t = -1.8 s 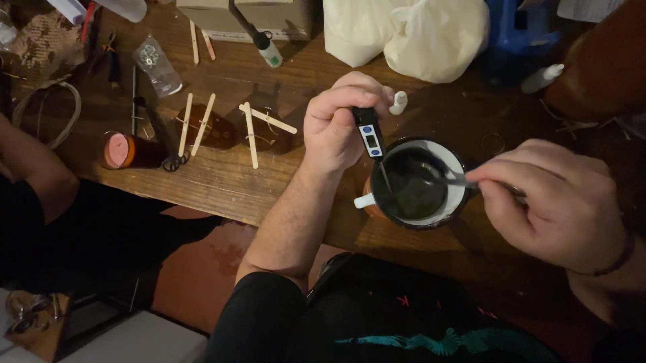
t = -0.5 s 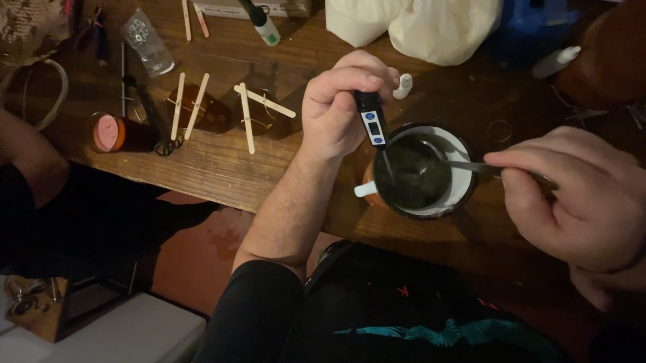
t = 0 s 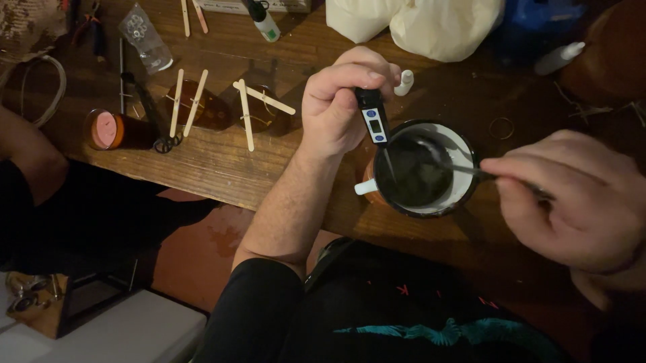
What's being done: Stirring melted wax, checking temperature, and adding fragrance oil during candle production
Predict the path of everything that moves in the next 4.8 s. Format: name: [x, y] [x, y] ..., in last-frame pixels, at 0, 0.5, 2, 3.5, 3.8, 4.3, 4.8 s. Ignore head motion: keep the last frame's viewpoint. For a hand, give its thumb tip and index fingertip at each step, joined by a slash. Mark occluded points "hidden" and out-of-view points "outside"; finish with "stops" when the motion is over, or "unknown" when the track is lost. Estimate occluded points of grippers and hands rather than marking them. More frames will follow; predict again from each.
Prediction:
digital probe thermometer: [376, 125] [377, 123] [379, 127] [369, 134] [364, 132] [355, 124] [350, 130]
metal spoon: [472, 172] [456, 181] [464, 162] [475, 165] [462, 189] [470, 172] [462, 187]
left hand: [349, 95]/[380, 84] [351, 94]/[380, 81] [353, 102]/[377, 84] [344, 108]/[368, 88] [336, 105]/[359, 87] [324, 102]/[342, 75] [316, 108]/[339, 86]
right hand: [502, 167]/[488, 160] [479, 177]/[464, 173] [492, 145]/[475, 150] [507, 148]/[491, 154] [494, 168]/[477, 176] [499, 156]/[483, 163] [493, 163]/[477, 174]

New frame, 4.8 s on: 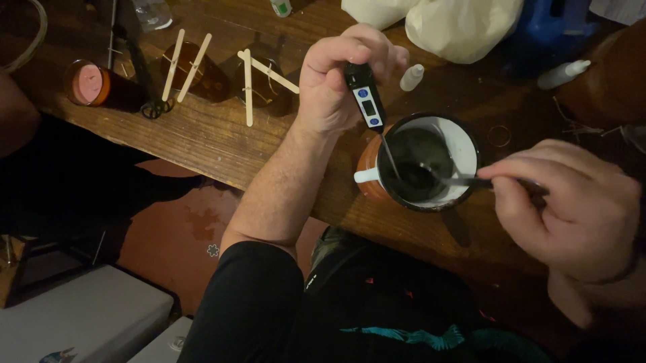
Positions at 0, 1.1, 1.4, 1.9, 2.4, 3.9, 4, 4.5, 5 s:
digital probe thermometer: [368, 107] [369, 105] [369, 108] [371, 107] [372, 108] [380, 107] stops
metal spoon: [468, 182] [477, 175] [465, 196] [471, 183] [481, 164] [474, 161] [463, 170] [470, 177] [484, 174]
left hand: [337, 79]/[365, 58] [337, 79]/[364, 58] [338, 79]/[366, 58] [340, 80]/[370, 60] [341, 79]/[372, 60] [354, 79]/[379, 61] stops
right hand: [502, 160]/[485, 170] [511, 157]/[490, 164] [490, 176]/[476, 186] [504, 168]/[485, 171] [515, 149]/[496, 153] [509, 150]/[490, 153] [493, 152]/[473, 159] [501, 158]/[480, 163] [515, 152]/[496, 158]

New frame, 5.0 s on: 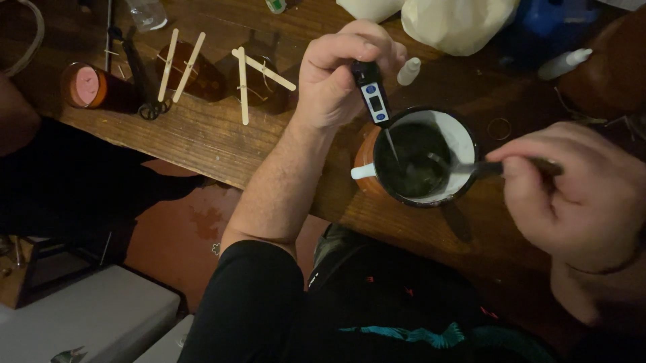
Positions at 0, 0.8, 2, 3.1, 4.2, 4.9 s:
metal spoon: [482, 168] [483, 166] [486, 159] [483, 158] [459, 176] [468, 154]
left hand: [348, 75]/[373, 56] [347, 76]/[371, 56] [352, 79]/[377, 58] [360, 75]/[387, 57] [363, 76]/[390, 59] [363, 79]/[389, 59]
right hand: [514, 145]/[495, 152] [519, 145]/[498, 150] [521, 141]/[504, 142] [518, 137]/[499, 143] [488, 158]/[468, 164] [498, 141]/[479, 145]

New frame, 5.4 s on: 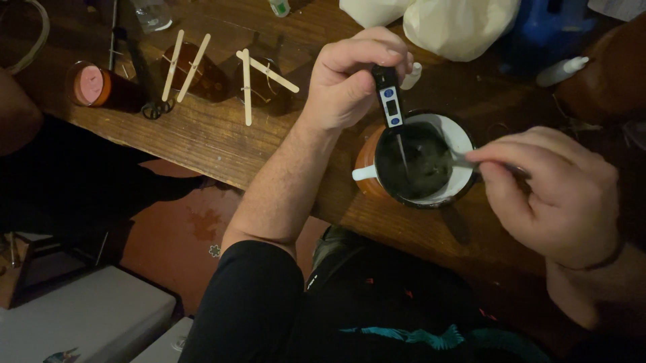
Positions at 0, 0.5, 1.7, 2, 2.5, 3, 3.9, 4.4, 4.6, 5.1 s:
digital probe thermometer: [392, 107] [392, 107] [391, 107] [387, 108] [380, 108] [380, 108] stops
metal spoon: [462, 159] [465, 173] [466, 158] [467, 176] [469, 180] [478, 157] [475, 163] [474, 169] [476, 160] [471, 178]
left hand: [370, 79]/[395, 61] [369, 81]/[395, 62] [368, 79]/[397, 60] [365, 78]/[392, 62] [357, 77]/[384, 61] [354, 78]/[383, 63] stops
right hand: [486, 151]/[472, 154] [497, 155]/[477, 162] [498, 144]/[478, 148] [497, 156]/[480, 160] [497, 162]/[480, 166] [508, 146]/[496, 146] [508, 150]/[492, 153] [506, 151]/[490, 160] [512, 148]/[495, 152] [502, 159]/[486, 168]

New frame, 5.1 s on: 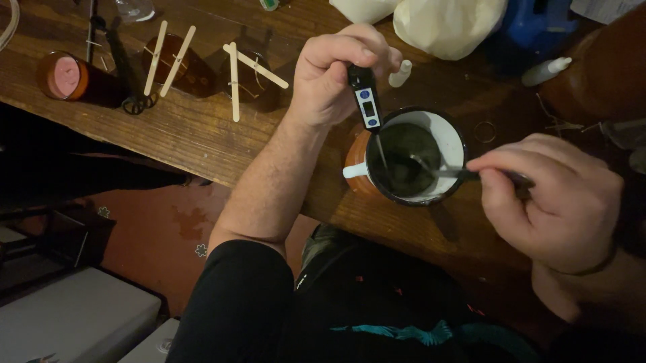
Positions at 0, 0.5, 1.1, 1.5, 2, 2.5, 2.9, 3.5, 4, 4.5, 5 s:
metal spoon: [459, 174] [455, 183] [460, 157] [474, 162] [478, 155] [463, 153] [455, 156] [467, 156] [454, 170] [477, 156] [457, 160]
right hand: [489, 156]/[474, 164] [485, 165]/[467, 174] [487, 144]/[474, 149] [508, 145]/[490, 150] [513, 134]/[493, 138] [498, 138]/[474, 140] [487, 145]/[465, 149] [504, 141]/[482, 145] [485, 154]/[466, 159] [515, 136]/[493, 140] [490, 146]/[467, 149]

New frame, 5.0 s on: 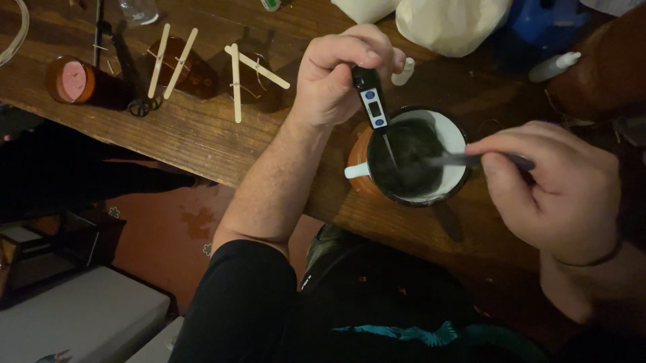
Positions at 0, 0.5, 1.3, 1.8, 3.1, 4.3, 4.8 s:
digital probe thermometer: [374, 109] [374, 110] [375, 109] [377, 108] [350, 122] [362, 123] [366, 124]
metal spoon: [460, 159] [482, 159] [467, 155] [473, 173] [464, 159] [456, 186] [464, 158]
left hand: [346, 72]/[375, 64] [347, 73]/[374, 64] [347, 74]/[374, 63] [348, 71]/[375, 63] [312, 134]/[344, 110] [325, 137]/[358, 109] [329, 133]/[361, 110]
right hand: [493, 145]/[470, 148] [522, 135]/[500, 139] [500, 139]/[479, 142] [504, 145]/[485, 158] [498, 159]/[482, 158] [484, 185]/[468, 175] [497, 156]/[481, 155]

